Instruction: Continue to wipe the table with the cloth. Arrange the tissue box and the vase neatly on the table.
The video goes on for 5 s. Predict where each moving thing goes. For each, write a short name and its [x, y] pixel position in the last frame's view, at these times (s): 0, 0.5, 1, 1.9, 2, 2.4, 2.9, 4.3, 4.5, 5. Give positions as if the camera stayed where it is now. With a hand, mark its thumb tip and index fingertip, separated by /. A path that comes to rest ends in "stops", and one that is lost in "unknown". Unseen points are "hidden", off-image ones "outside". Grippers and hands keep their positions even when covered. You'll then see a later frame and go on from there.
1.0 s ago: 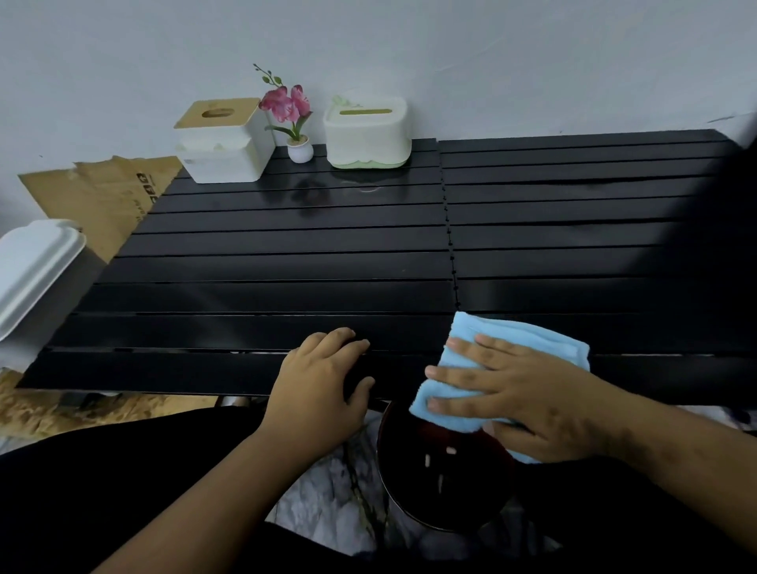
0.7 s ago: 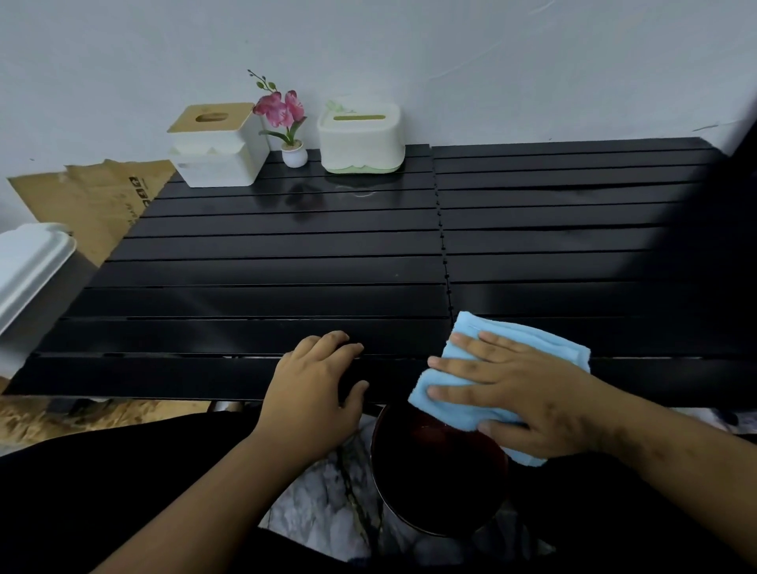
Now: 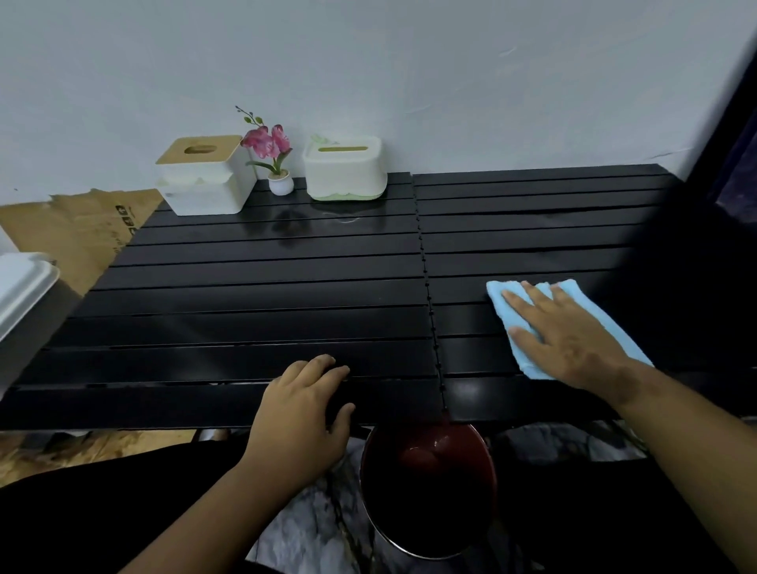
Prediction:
light blue cloth: [556, 329] [476, 394] [596, 361] hidden hidden hidden hidden [543, 311] hidden hidden
rounded white and green tissue box: [345, 168] [345, 168] [345, 168] [343, 160] [344, 162] [349, 165] [455, 159] [485, 165] stops
left hand: [350, 407]/[343, 375] [349, 411]/[345, 375] [354, 408]/[348, 372] [331, 177]/[303, 158] [336, 174]/[307, 161] [344, 172]/[334, 162] [451, 164]/[434, 148] [375, 209]/[362, 195] [316, 232]/[306, 221] [294, 245]/[287, 229]
right hand: [521, 332]/[519, 309] [425, 424]/[406, 371] [542, 345]/[554, 314] [351, 174]/[379, 147] [346, 171]/[376, 143] [357, 169]/[383, 142] [467, 162]/[489, 134] [401, 165]/[399, 146] [324, 185]/[319, 176] [265, 183]/[259, 171]

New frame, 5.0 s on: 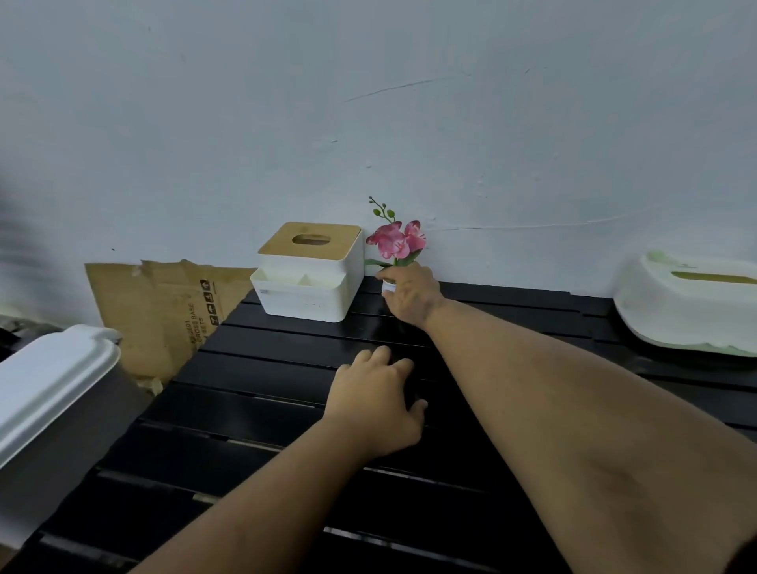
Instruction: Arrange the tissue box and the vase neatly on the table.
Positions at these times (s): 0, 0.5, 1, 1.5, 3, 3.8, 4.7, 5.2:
small white vase with pink orchid: [396, 258] [465, 263] [598, 290] stops
white tissue box with wooden lid: [309, 271] [309, 271] [309, 271] [309, 271] [356, 273] [502, 303] [504, 285] [512, 285]
left hand: [425, 400]/[411, 365] [429, 401]/[412, 367] [547, 431]/[520, 382] [543, 433]/[521, 383] [340, 305]/[311, 248] [499, 342]/[460, 277] [494, 320]/[447, 250] [502, 331]/[436, 275]
right hand: [383, 290]/[376, 272] [460, 302]/[450, 283] [589, 332]/[575, 315] [577, 347]/[562, 313] [359, 301]/[402, 239] [515, 343]/[557, 273] [516, 317]/[560, 256] [547, 344]/[568, 275]

